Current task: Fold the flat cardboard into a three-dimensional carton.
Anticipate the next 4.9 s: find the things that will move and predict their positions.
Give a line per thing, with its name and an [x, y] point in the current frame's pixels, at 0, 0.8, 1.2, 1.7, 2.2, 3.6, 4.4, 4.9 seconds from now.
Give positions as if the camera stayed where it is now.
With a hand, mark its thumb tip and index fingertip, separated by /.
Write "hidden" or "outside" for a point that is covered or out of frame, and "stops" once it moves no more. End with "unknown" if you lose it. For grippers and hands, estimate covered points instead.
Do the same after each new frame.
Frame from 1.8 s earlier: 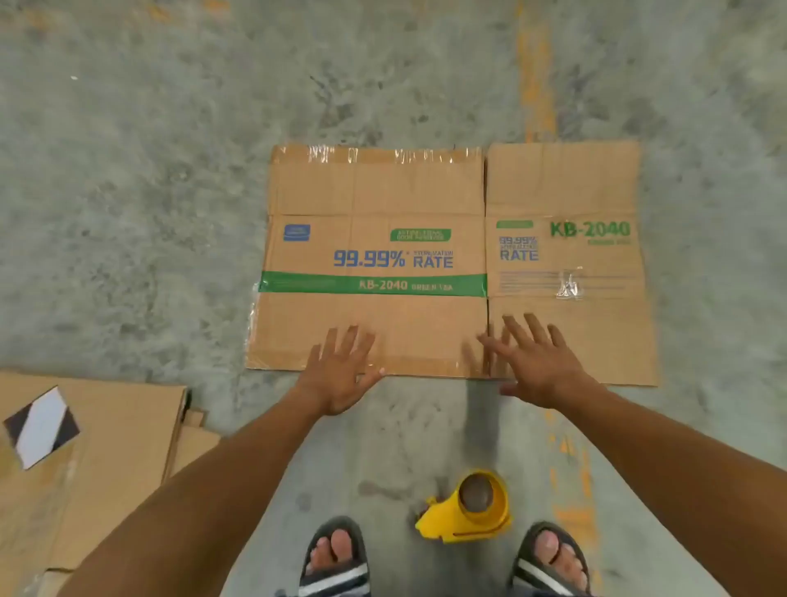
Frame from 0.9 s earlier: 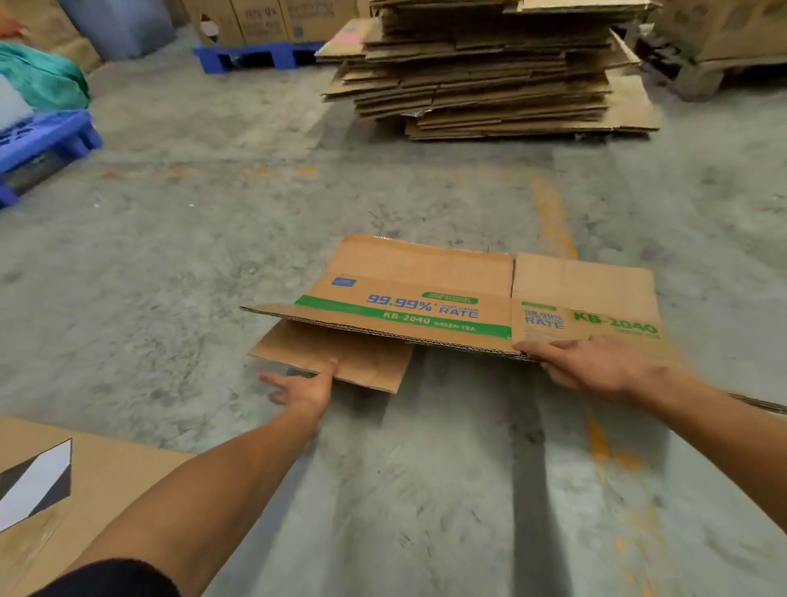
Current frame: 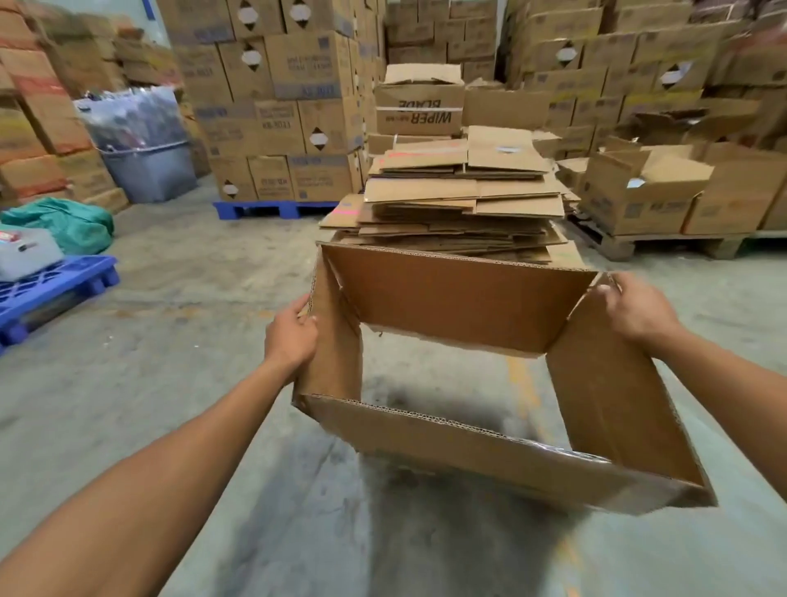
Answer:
brown cardboard carton with green stripe: [486, 388] [483, 476] [482, 467] [500, 490] [481, 443] [483, 522] [482, 532] [470, 522]
left hand: [312, 316]/[310, 291] [333, 356]/[324, 334] [313, 369]/[327, 337] [329, 372]/[335, 332] [323, 342]/[329, 305] [374, 497]/[348, 401] [360, 479]/[342, 409] [416, 554]/[399, 511]
right hand: [601, 286]/[606, 284] [607, 370]/[580, 360] [619, 348]/[612, 317] [611, 415]/[573, 379] [638, 400]/[604, 365] [544, 402]/[547, 367] [548, 421]/[543, 399] [484, 478]/[479, 452]

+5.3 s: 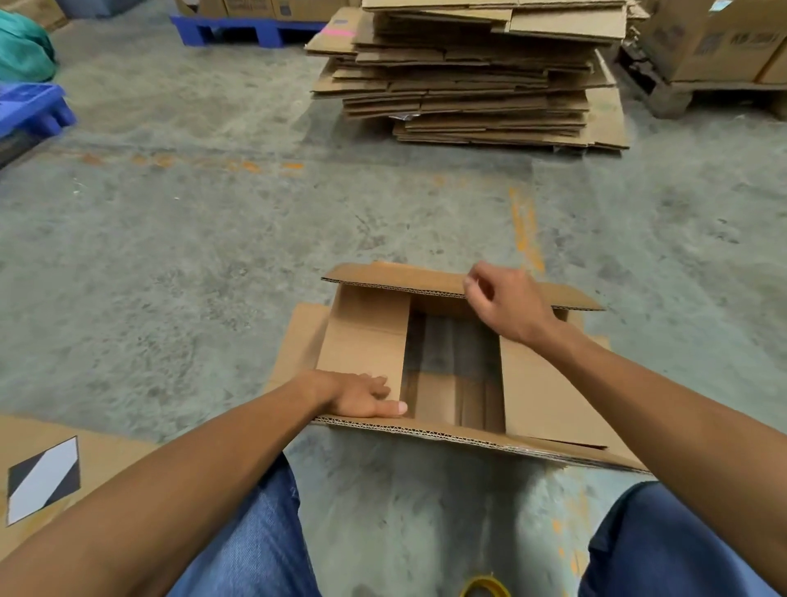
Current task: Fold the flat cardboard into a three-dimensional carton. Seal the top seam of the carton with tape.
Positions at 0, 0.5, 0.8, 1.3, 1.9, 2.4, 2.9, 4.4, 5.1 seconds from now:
brown cardboard carton with green stripe: [457, 382] [459, 369] [461, 363] [455, 367] [453, 428] [452, 429] [452, 430] [449, 439] [449, 439]
yellow tape dispenser: [484, 587] [484, 587] [484, 587] [484, 587] [484, 587] outside outside [540, 367] [494, 382]
left hand: [405, 406]/[387, 388] [380, 386]/[391, 366] [381, 328]/[364, 286] [374, 337]/[351, 303] [388, 411]/[374, 364] [401, 416]/[393, 368] [403, 416]/[394, 368] [473, 344]/[484, 364] [345, 353]/[351, 364]
right hand: [470, 279]/[469, 286] [493, 316]/[505, 329] [501, 318]/[505, 323] [515, 346]/[522, 318] [500, 408]/[504, 376] outside outside [553, 343]/[505, 312] [481, 368]/[452, 354]

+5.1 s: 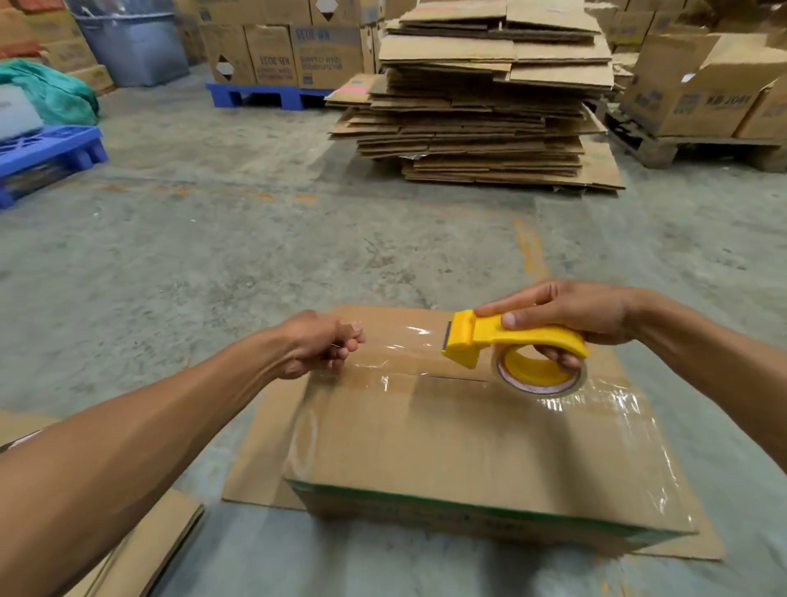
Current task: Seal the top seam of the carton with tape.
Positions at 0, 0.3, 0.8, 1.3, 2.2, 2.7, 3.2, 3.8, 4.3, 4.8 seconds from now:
brown cardboard carton with green stripe: [480, 425] [480, 425] [480, 425] [480, 425] [480, 425] [474, 424] [497, 427] [489, 423] [470, 419] [453, 413]
yellow tape dispenser: [519, 350] [446, 350] [432, 366] [429, 369] [430, 365] [427, 366] [488, 379] [525, 382] [493, 377] [578, 386]
left hand: [356, 329]/[362, 341] [295, 344]/[309, 353] [293, 360]/[301, 369] [301, 365]/[307, 376] [276, 387]/[260, 380] [373, 399]/[363, 348] [379, 407]/[371, 358] [458, 422]/[444, 363] [431, 410]/[430, 362] [412, 407]/[415, 360]
right hand: [507, 324]/[473, 315] [420, 335]/[402, 327] [397, 354]/[382, 347] [396, 353]/[381, 346] [396, 353]/[381, 346] [394, 355]/[380, 347] [459, 383]/[438, 367] [499, 383]/[479, 368] [465, 382]/[450, 368] [565, 391]/[539, 374]

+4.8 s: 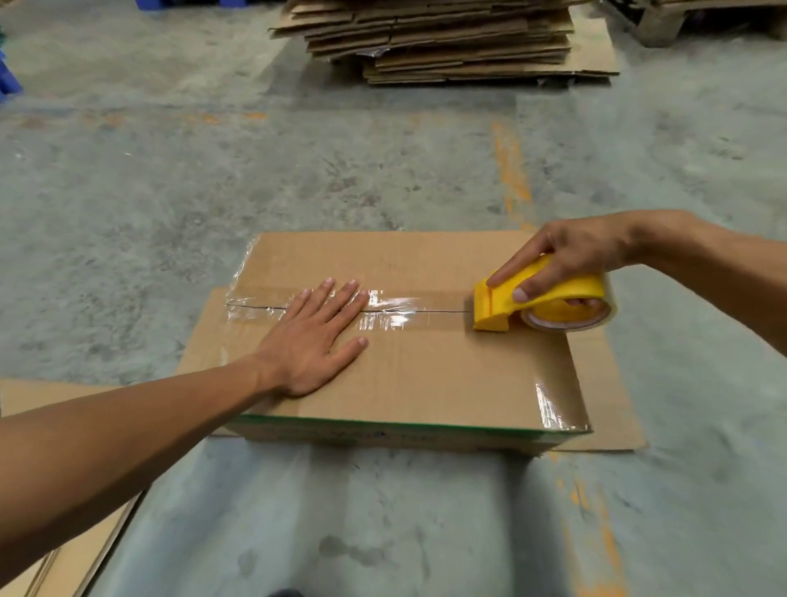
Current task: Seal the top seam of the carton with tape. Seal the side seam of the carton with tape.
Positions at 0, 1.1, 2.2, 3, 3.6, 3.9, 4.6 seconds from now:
yellow tape dispenser: [545, 299] [701, 308] [724, 324] [641, 173] [629, 182] [627, 239] [589, 304]
left hand: [361, 336]/[364, 286] [544, 348]/[521, 284] [590, 347]/[556, 344] [473, 156]/[503, 205] [525, 195]/[530, 194] [475, 225]/[482, 226] [545, 211]/[539, 216]
right hand: [518, 304]/[491, 288] [677, 309]/[639, 294] [681, 318]/[662, 306] [674, 104]/[599, 108] [637, 122]/[578, 121] [625, 201]/[576, 181] [573, 259]/[579, 236]

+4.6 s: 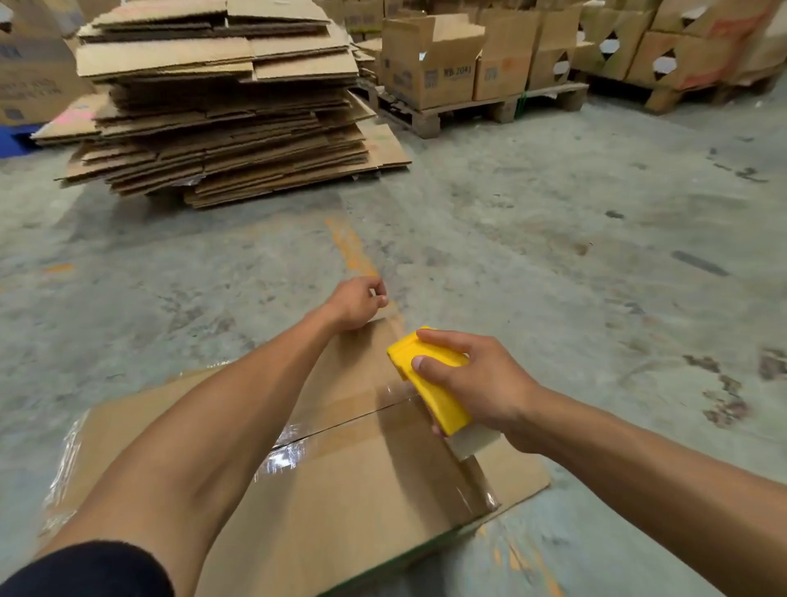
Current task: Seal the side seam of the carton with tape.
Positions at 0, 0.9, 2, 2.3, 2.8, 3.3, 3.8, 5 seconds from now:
brown cardboard carton with green stripe: [295, 468] [295, 468] [288, 466] [292, 463] [271, 484] [262, 490] [271, 459] [268, 466]
yellow tape dispenser: [440, 390] [428, 389] [425, 395] [425, 396] [471, 467] [489, 506] [479, 448] [583, 521]
left hand: [386, 300]/[383, 305] [388, 308]/[386, 314] [384, 298]/[393, 315] [386, 307]/[400, 312] [394, 344]/[418, 328] [448, 403]/[474, 383] [428, 356]/[450, 334] [479, 444]/[485, 421]
right hand: [411, 357]/[411, 329] [400, 359]/[402, 332] [396, 363]/[398, 339] [395, 363]/[397, 339] [439, 427]/[436, 401] [456, 455]/[450, 424] [451, 413]/[446, 386] [545, 471]/[539, 467]

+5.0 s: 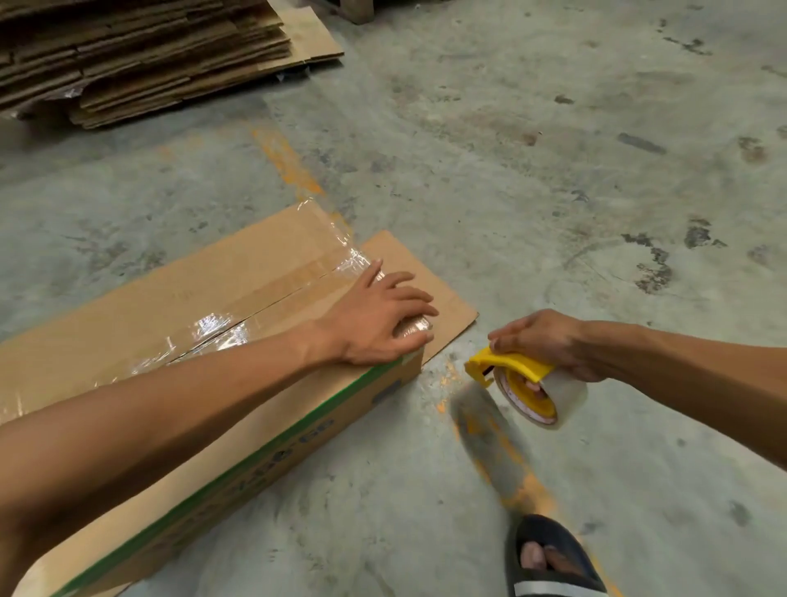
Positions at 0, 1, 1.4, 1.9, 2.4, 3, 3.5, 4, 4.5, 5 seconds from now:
brown cardboard carton with green stripe: [215, 382] [231, 374] [231, 368] [268, 338] [368, 280] [357, 262] stops
yellow tape dispenser: [526, 383] [292, 232] [142, 318] [170, 278] [314, 230] [439, 214] [444, 225] [464, 267] [359, 306] [364, 306]
left hand: [429, 332]/[435, 312] [291, 388]/[300, 334] [74, 480]/[82, 420] [175, 404]/[176, 360] [400, 346]/[407, 304] [337, 211]/[374, 242] [367, 243]/[367, 245] [274, 267]/[275, 262] [234, 237]/[233, 244] [239, 249]/[240, 255]
right hand: [492, 347]/[488, 345] [264, 196]/[268, 183] [89, 285]/[94, 264] [133, 245]/[131, 227] [286, 186]/[262, 179] [424, 153]/[380, 167] [428, 170]/[385, 181] [447, 243]/[407, 229] [327, 284]/[309, 265] [332, 289]/[313, 271]

